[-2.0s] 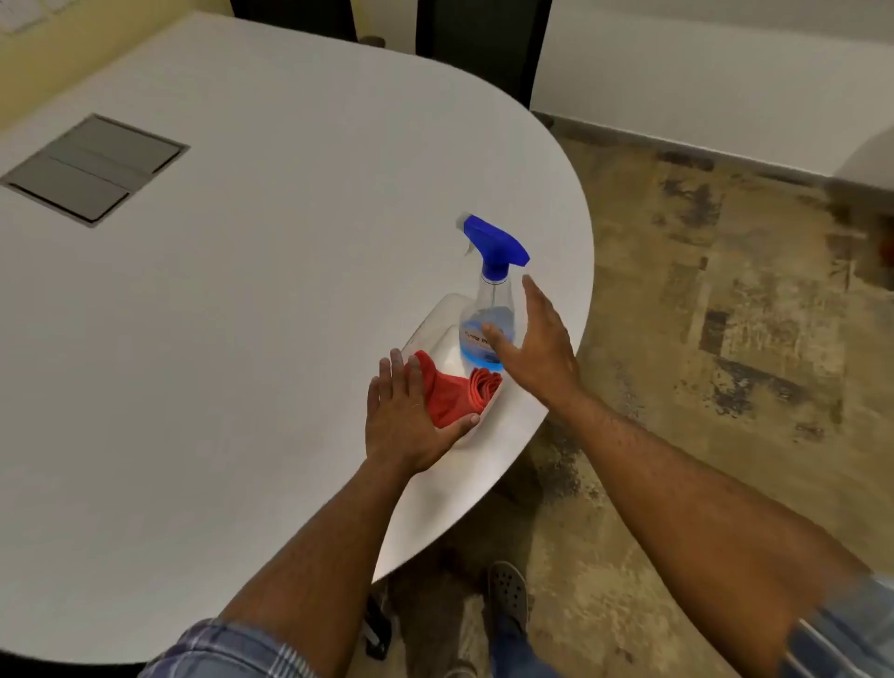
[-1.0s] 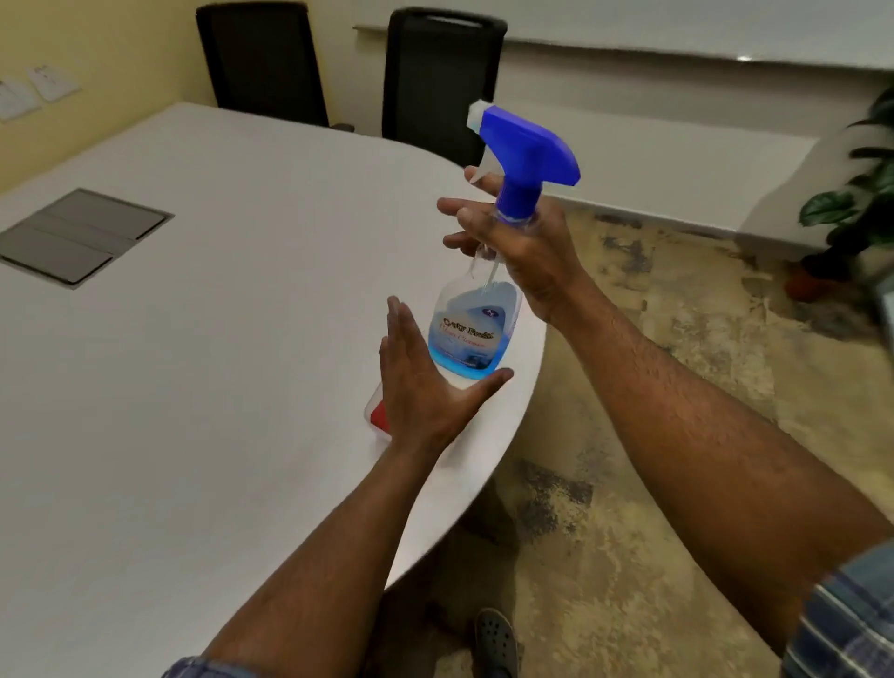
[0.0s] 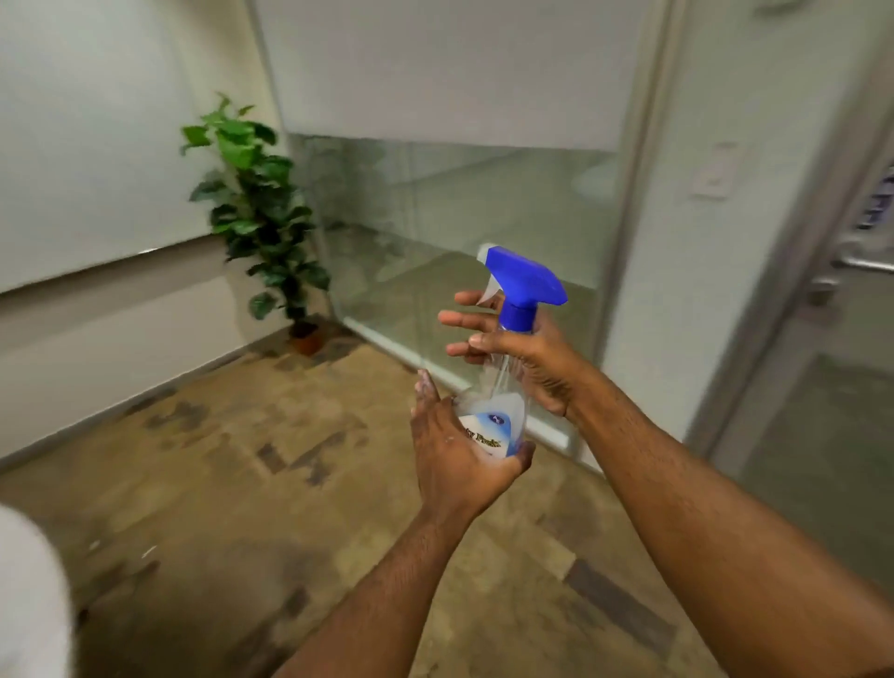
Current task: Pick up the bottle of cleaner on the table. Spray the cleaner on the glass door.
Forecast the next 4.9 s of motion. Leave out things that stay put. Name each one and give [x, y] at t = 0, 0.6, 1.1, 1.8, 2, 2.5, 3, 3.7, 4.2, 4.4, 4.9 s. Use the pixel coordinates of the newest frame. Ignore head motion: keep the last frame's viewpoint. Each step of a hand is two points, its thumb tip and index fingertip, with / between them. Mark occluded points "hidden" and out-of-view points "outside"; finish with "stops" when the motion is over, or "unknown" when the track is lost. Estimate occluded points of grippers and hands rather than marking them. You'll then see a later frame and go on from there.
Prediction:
spray bottle of blue cleaner: [501, 380] outside outside outside outside outside outside outside outside outside outside
left hand: [531, 447]/[447, 382] outside/[873, 323] outside outside outside outside outside outside outside outside outside
right hand: [469, 342]/[461, 305] outside outside outside outside outside outside outside outside outside outside

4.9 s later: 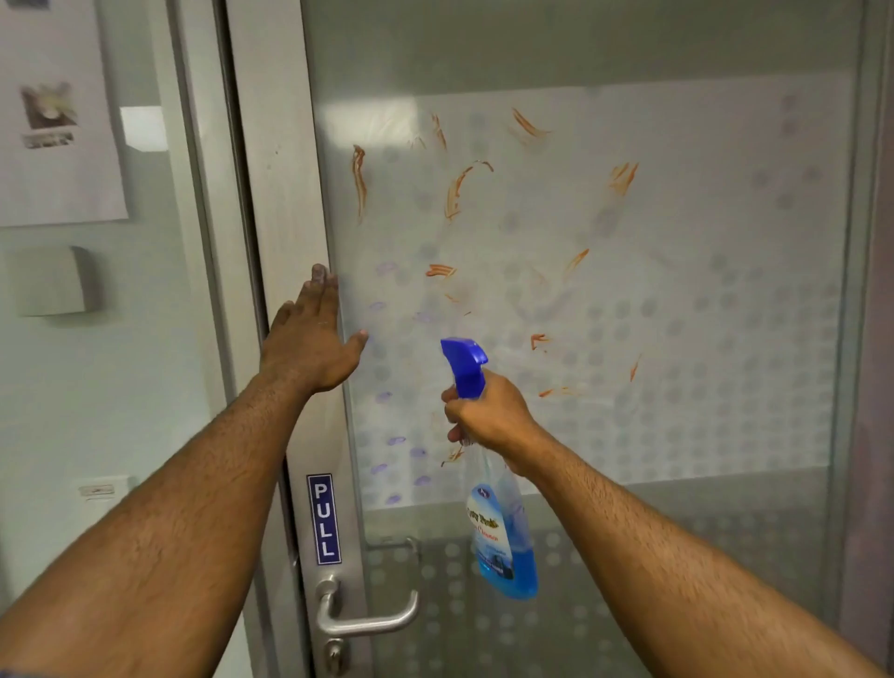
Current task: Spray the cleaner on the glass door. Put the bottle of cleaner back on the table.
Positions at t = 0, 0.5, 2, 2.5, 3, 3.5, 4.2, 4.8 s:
spray bottle of blue cleaner: [490, 475] [527, 543] [818, 552] [555, 581] outside outside hidden hidden
left hand: [362, 327]/[326, 273] [355, 361]/[315, 313] [378, 385]/[326, 337] [396, 491]/[350, 427] outside/[333, 624] unknown
right hand: [446, 415]/[447, 397] [497, 479]/[498, 456] [764, 480]/[771, 445] [528, 521]/[535, 481] [376, 625]/[386, 564] unknown

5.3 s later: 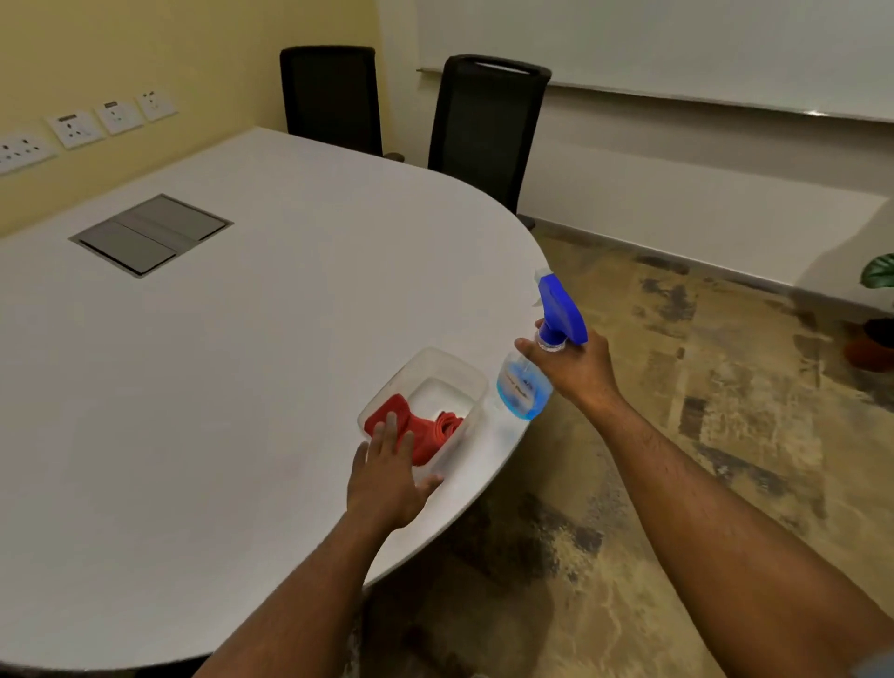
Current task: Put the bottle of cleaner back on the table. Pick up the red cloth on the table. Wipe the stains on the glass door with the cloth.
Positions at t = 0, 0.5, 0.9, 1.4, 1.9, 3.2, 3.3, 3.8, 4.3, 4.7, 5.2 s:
spray bottle of blue cleaner: [538, 356] [498, 333] [499, 332] [499, 332] [499, 332] [499, 332] [499, 332] hidden hidden hidden hidden
red cloth: [416, 432] [416, 432] [416, 432] [418, 432] [423, 443] [494, 438] [557, 479] hidden hidden hidden hidden
left hand: [441, 467]/[409, 421] [426, 465]/[396, 424] [418, 462]/[400, 425] [412, 426]/[392, 405] [409, 421]/[402, 412] [473, 347]/[475, 328] [541, 385]/[544, 371] unknown
right hand: [520, 340]/[543, 332] [480, 311]/[502, 305] [494, 377]/[526, 359] [416, 446]/[430, 414] [434, 448]/[440, 422] [571, 424]/[590, 414] [662, 486]/[682, 475] unknown

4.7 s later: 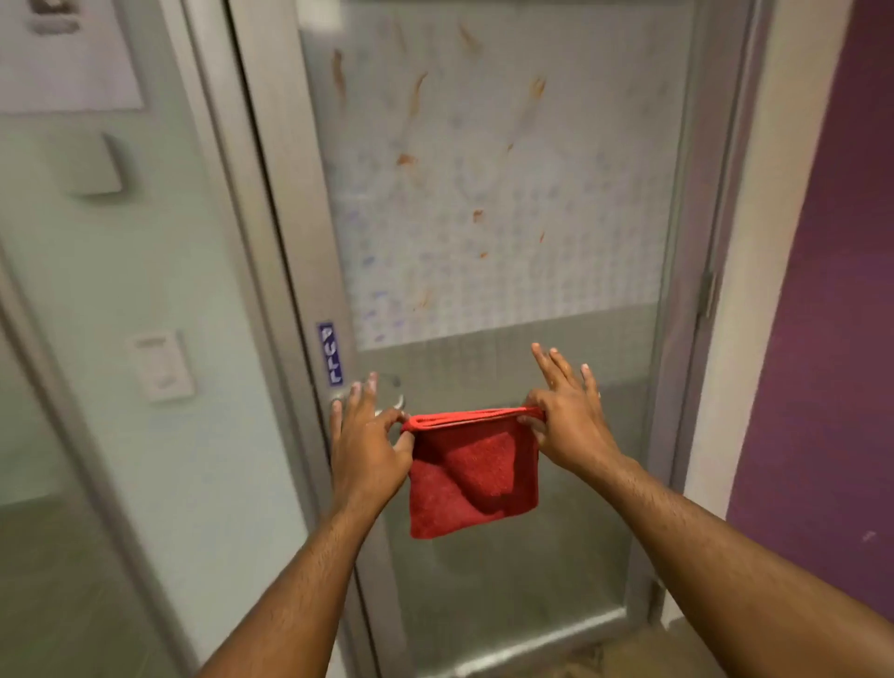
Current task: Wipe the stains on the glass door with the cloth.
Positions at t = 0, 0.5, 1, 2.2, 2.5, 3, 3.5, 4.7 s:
red cloth: [474, 471] [540, 300] [605, 171] [570, 107] [584, 62] [573, 42] [499, 42] [415, 126]
left hand: [410, 426]/[410, 413] [486, 246]/[486, 240] [560, 121]/[556, 112] outside [493, 1]/outside [453, 1]/outside [383, 29]/outside [313, 91]/[286, 45]
right hand: [526, 416]/[531, 413] [590, 250]/[589, 241] [656, 109]/[656, 107] [551, 99]/[556, 55] [537, 56]/[564, 9] [520, 44]/outside [457, 43]/outside [388, 139]/[364, 110]

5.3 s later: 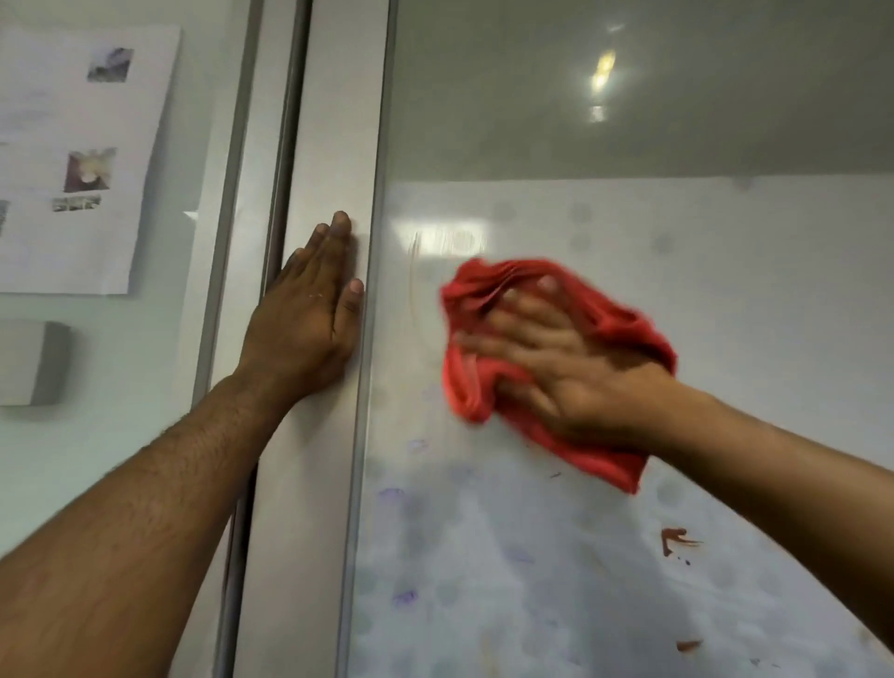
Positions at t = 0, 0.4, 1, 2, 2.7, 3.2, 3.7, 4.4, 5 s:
red cloth: [556, 363] [484, 299] [494, 361] [519, 447] [513, 479] [622, 441] [862, 407] outside outside
left hand: [353, 281]/[339, 218] [343, 263]/[339, 204] [329, 278]/[330, 212] [347, 293]/[327, 228] [370, 310]/[338, 247] [405, 332]/[353, 268] [601, 328]/[550, 253] [682, 342]/[629, 264] [680, 344]/[633, 265]
right hand: [500, 367]/[467, 317] [420, 312]/[402, 256] [434, 378]/[403, 323] [451, 461]/[422, 410] [460, 492]/[444, 418] [548, 459]/[534, 382] [782, 425]/[783, 348] outside outside

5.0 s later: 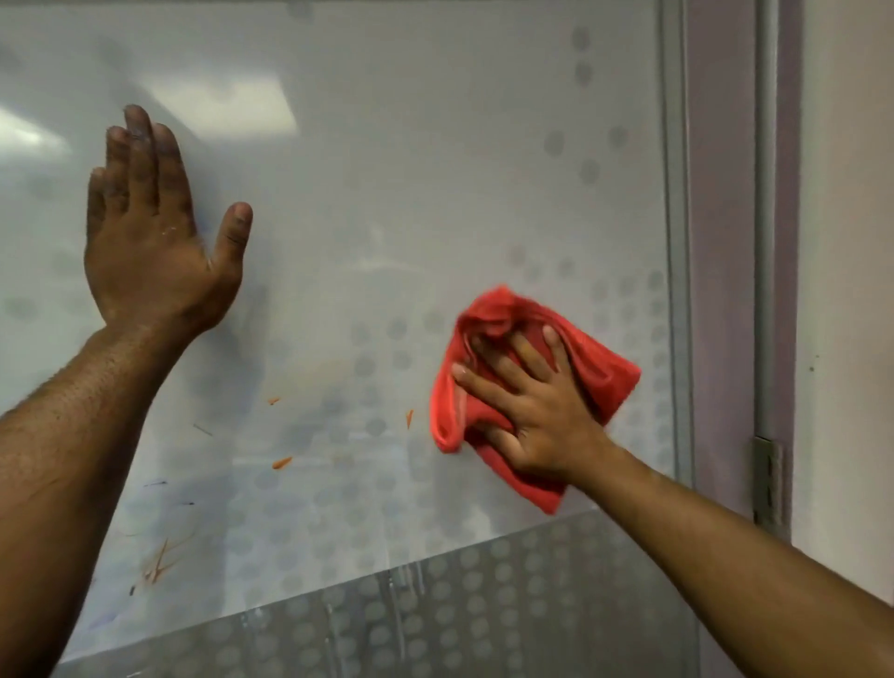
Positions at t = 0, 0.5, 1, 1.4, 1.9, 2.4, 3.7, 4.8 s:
red cloth: [531, 394] [568, 462] [619, 465] [571, 554] [486, 475] [349, 467] [182, 492] [136, 573]
left hand: [234, 207]/[148, 121] [236, 210]/[158, 133] [266, 251]/[195, 180] [284, 276]/[216, 206] [289, 279]/[221, 210] [151, 284]/[72, 210] outside outside
right hand: [481, 410]/[462, 351] [539, 456]/[514, 401] [565, 478]/[543, 413] [536, 574]/[503, 539] [442, 509]/[421, 456] [294, 484]/[271, 432] [125, 471]/[102, 417] [77, 601]/[32, 557]

